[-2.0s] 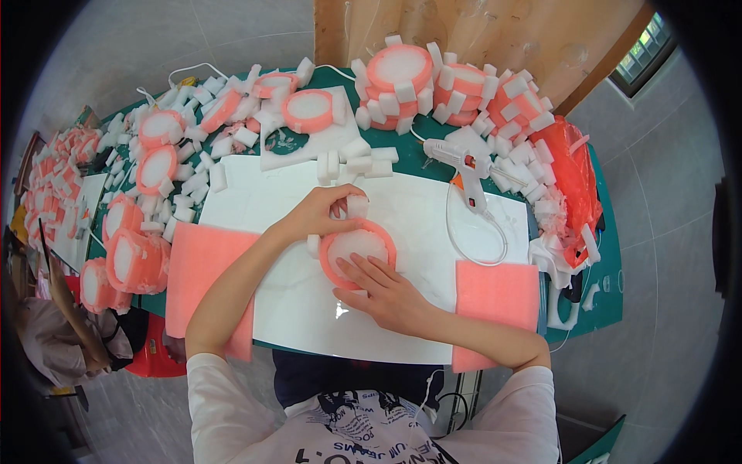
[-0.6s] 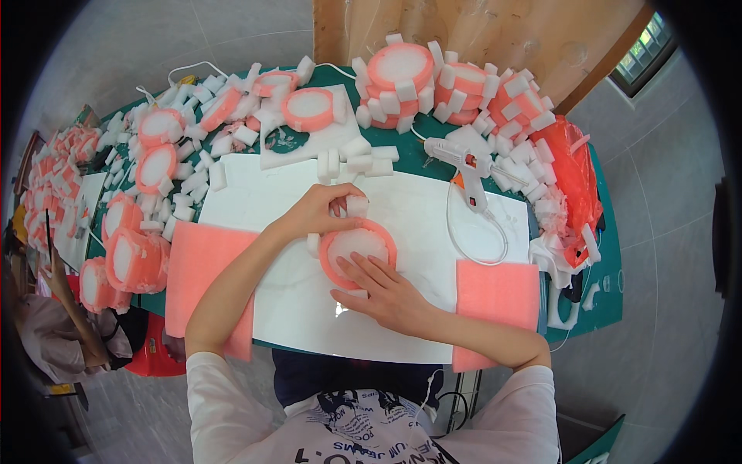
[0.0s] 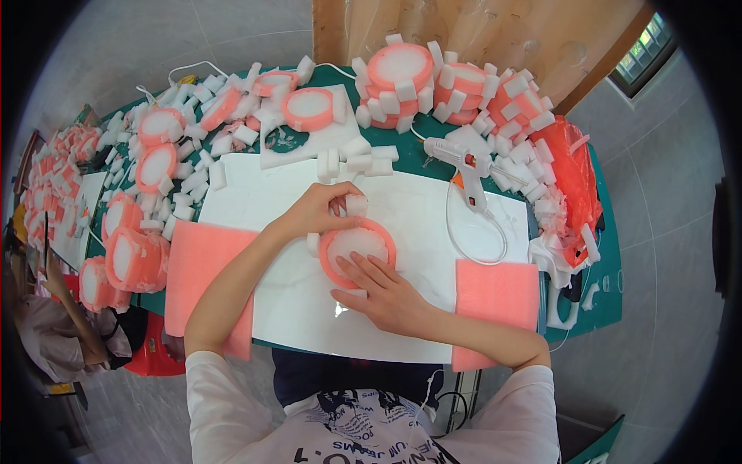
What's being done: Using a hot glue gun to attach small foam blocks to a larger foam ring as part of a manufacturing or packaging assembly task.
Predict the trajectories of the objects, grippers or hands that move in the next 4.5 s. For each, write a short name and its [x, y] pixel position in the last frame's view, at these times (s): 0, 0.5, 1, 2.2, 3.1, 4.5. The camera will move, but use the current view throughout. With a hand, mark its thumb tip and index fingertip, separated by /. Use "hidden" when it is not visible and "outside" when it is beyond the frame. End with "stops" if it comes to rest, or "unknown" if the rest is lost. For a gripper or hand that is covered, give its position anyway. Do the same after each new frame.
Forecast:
left hand: [356, 226]/[360, 203] [356, 226]/[360, 203] [355, 226]/[360, 202] [353, 222]/[362, 201] [352, 203]/[363, 201] [353, 202]/[364, 201]

